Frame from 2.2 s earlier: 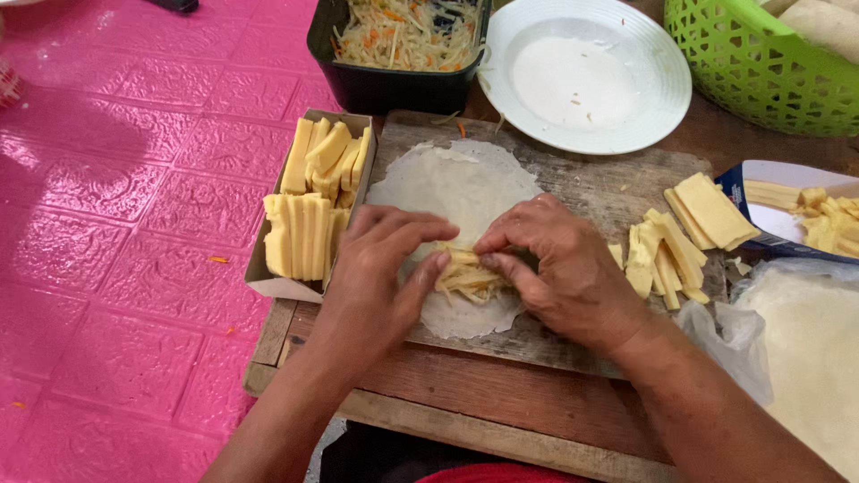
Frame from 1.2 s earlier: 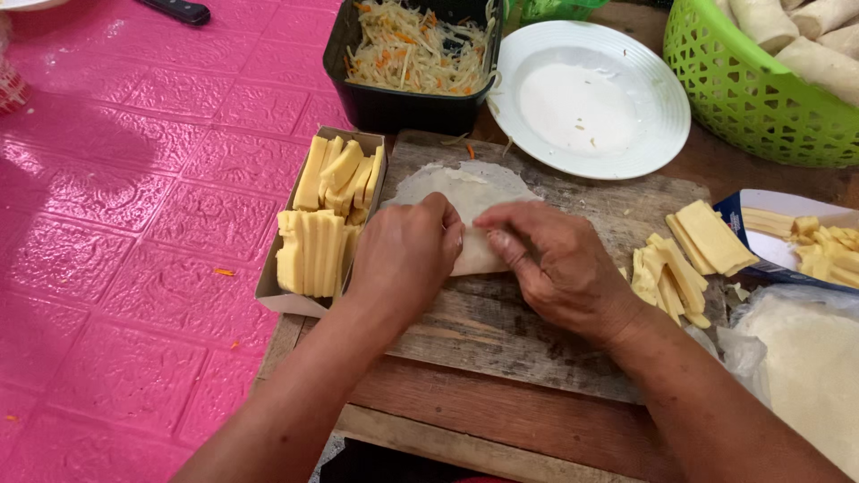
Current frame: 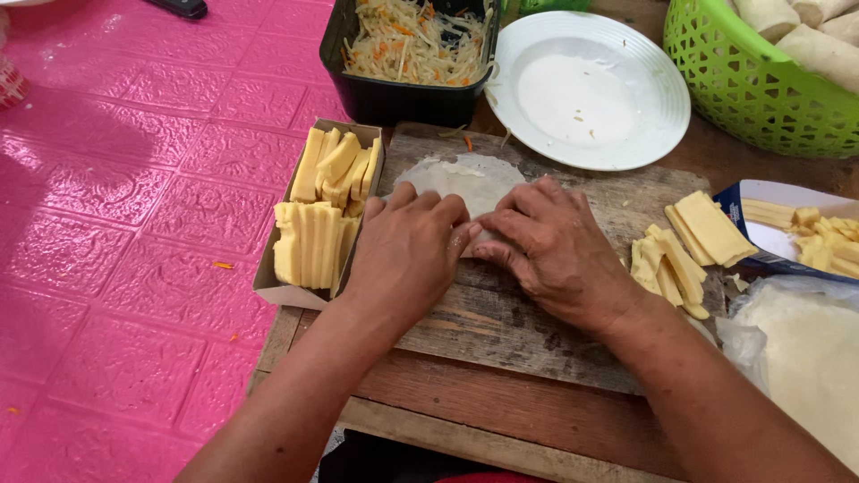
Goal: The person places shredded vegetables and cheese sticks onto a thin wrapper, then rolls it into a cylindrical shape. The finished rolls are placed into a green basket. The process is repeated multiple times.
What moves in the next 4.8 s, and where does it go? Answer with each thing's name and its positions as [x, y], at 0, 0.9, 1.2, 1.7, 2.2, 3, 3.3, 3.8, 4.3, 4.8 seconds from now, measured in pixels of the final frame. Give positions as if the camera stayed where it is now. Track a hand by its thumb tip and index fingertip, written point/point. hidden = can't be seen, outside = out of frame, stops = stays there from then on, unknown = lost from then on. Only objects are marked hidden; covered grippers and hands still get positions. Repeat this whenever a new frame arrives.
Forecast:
thin white spring roll wrapper: [470, 215] [484, 201] [501, 218] [480, 208] [474, 215] [484, 200] [485, 210] [476, 214] [492, 206] [503, 179]
left hand: [473, 230]/[458, 224] [482, 235]/[492, 216] [476, 257]/[486, 218] [474, 251]/[472, 238] [471, 251]/[465, 227] [478, 238]/[472, 189] [449, 222]/[473, 200] [429, 226]/[470, 202] [460, 199]/[485, 178] [502, 149]/[482, 151]
right hand: [480, 257]/[480, 225] [490, 268]/[488, 236] [565, 260]/[566, 244] [502, 243]/[498, 228] [487, 251]/[488, 220] [582, 133]/[537, 99] [561, 142]/[503, 141] [565, 192]/[508, 184] [588, 188]/[530, 165] [509, 181]/[516, 126]

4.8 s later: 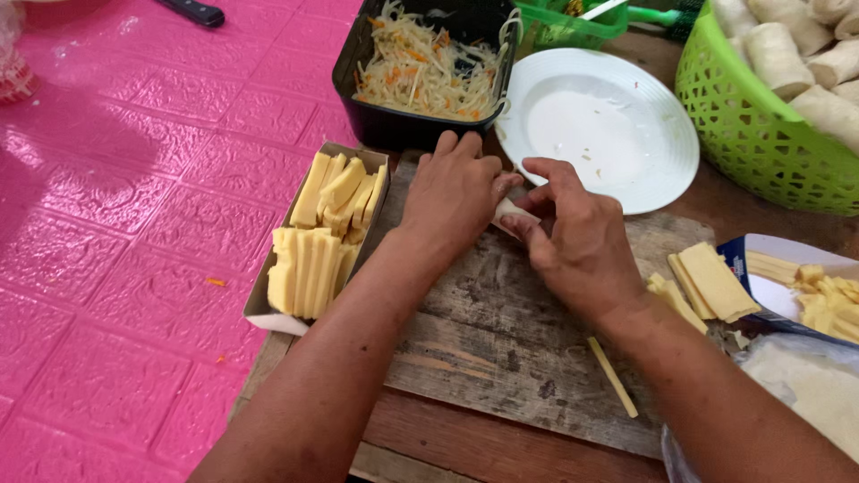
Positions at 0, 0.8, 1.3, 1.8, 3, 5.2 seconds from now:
thin white spring roll wrapper: [510, 212] [521, 197] hidden hidden hidden hidden
thin white spring roll wrapper: [821, 396] [821, 396] [821, 396] [821, 396] outside outside
left hand: [511, 181]/[491, 181] [488, 161]/[474, 122] [539, 208]/[535, 170] [792, 422]/[815, 420] outside outside
right hand: [517, 217]/[528, 162] [548, 181]/[545, 179] unknown

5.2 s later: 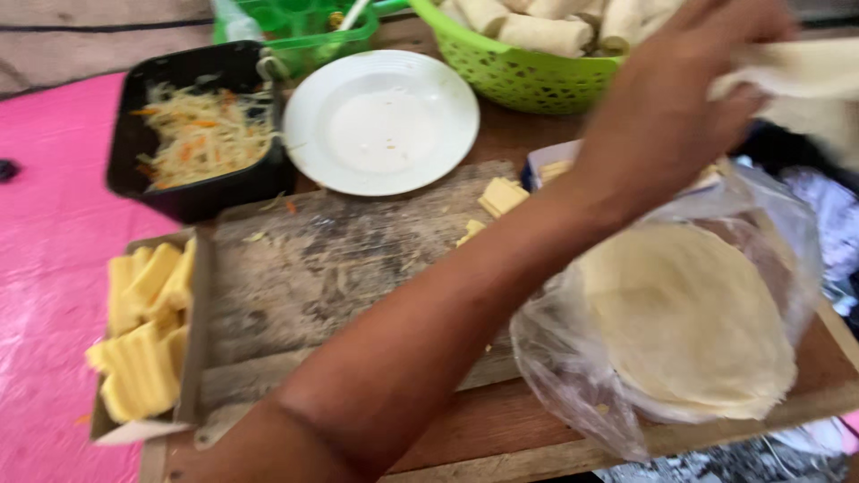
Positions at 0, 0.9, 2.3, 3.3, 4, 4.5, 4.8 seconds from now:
thin white spring roll wrapper: [799, 70] [274, 299] [281, 280] [260, 281] [200, 273] [212, 277] [198, 269]
clump of shredded vegetables: hidden hidden [188, 134] [183, 76] [254, 308] [265, 303] [265, 303]
left hand: [755, 98]/[763, 56] [253, 383]/[270, 341] [303, 358]/[298, 357] [302, 382]/[298, 354] [282, 377]/[273, 343] [280, 375]/[268, 348] [275, 367]/[264, 338]

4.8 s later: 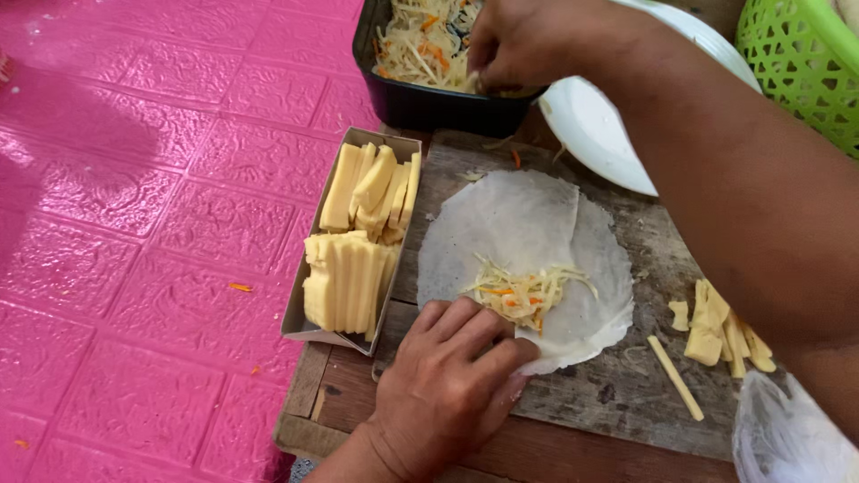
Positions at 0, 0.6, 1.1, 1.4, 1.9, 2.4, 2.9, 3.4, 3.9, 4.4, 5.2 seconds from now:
thin white spring roll wrapper: [526, 266] [527, 299] [576, 347] [578, 340] [584, 340] [582, 339] [606, 383] [606, 383] [606, 383] [606, 383] [556, 320]
clump of shredded vegetables: [521, 293] [521, 293] [541, 325] [543, 333] [550, 330] [550, 330] [550, 330] [550, 330] [550, 330] [549, 351] hidden
small pinch of shredded vegetables: [481, 78] [540, 316] hidden hidden hidden hidden hidden hidden hidden hidden hidden
flat yellow cheese slice: hidden hidden hidden hidden hidden [740, 307] [699, 301] [682, 324] [709, 315] hidden hidden
yellow cheese stick: hidden hidden hidden hidden hidden hidden hidden [668, 321] [621, 278] [532, 323] hidden
left hand: [520, 381]/[529, 352] [539, 383]/[540, 365] [552, 387]/[547, 373] [551, 383]/[545, 370] [551, 387]/[543, 376] [545, 385]/[540, 376] [670, 351]/[645, 319] [683, 328]/[667, 327] [617, 306]/[604, 287] [542, 353]/[531, 322] [514, 263]/[500, 254]
right hand: [483, 83]/[475, 65] [546, 309]/[536, 304] [578, 308]/[565, 301] [579, 336]/[561, 325] [711, 318]/[732, 296] [755, 331]/[772, 318] [737, 309]/[717, 297] [709, 319]/[695, 300] [719, 317]/[728, 299] [576, 344]/[563, 323] [545, 313]/[536, 268]

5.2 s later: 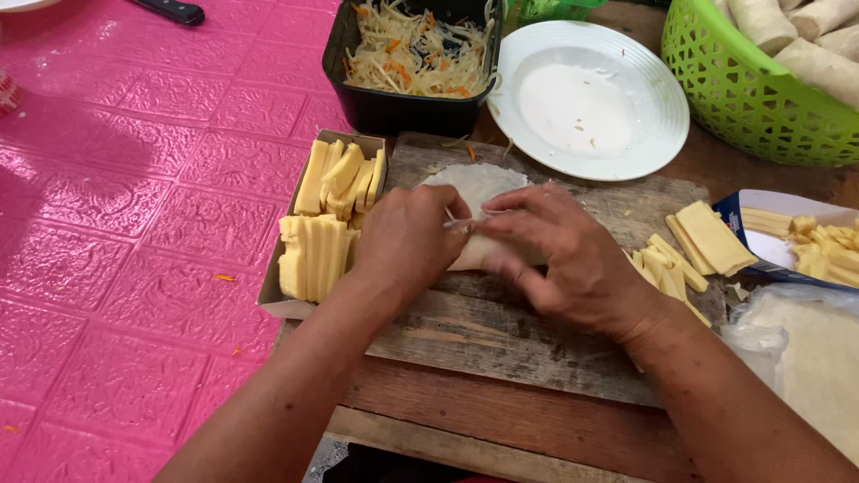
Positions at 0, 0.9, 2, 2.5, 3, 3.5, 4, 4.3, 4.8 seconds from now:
thin white spring roll wrapper: [475, 225] [479, 234] [498, 233] [479, 216] [479, 205] [496, 195] [484, 231] [482, 229] [494, 225]
left hand: [469, 225]/[458, 219] [479, 250]/[466, 241] [482, 276]/[484, 253] [479, 273]/[488, 252] [473, 220]/[463, 207] [494, 232]/[497, 192] [448, 258]/[487, 236] [442, 257]/[486, 234] [452, 235]/[489, 216]
right hand: [494, 260]/[485, 223] [491, 278]/[487, 244] [570, 260]/[563, 236] [504, 251]/[503, 235] [502, 226]/[498, 213] [592, 149]/[546, 127] [549, 220]/[489, 207] [541, 233]/[482, 220] [580, 230]/[504, 203]

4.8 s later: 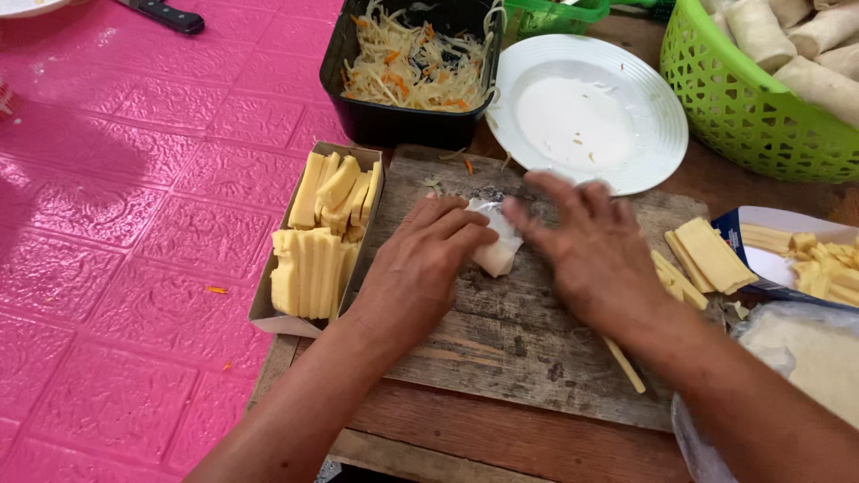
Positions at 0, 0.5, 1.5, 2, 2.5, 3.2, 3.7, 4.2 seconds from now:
thin white spring roll wrapper: [494, 244] [523, 220] [728, 129] outside outside outside stops
thin white spring roll wrapper: [812, 362] [812, 362] [812, 362] [812, 362] [812, 362] [812, 362] [812, 362] outside
left hand: [451, 250]/[489, 232] [516, 190]/[509, 182] [528, 235]/[518, 180] [624, 284]/[626, 235] [649, 306]/[665, 256] [830, 441]/[847, 436] outside outside
right hand: [581, 246]/[504, 217] [504, 237]/[526, 162] [756, 116]/[740, 115] [796, 63]/[830, 43] [782, 113]/[822, 26] outside outside outside

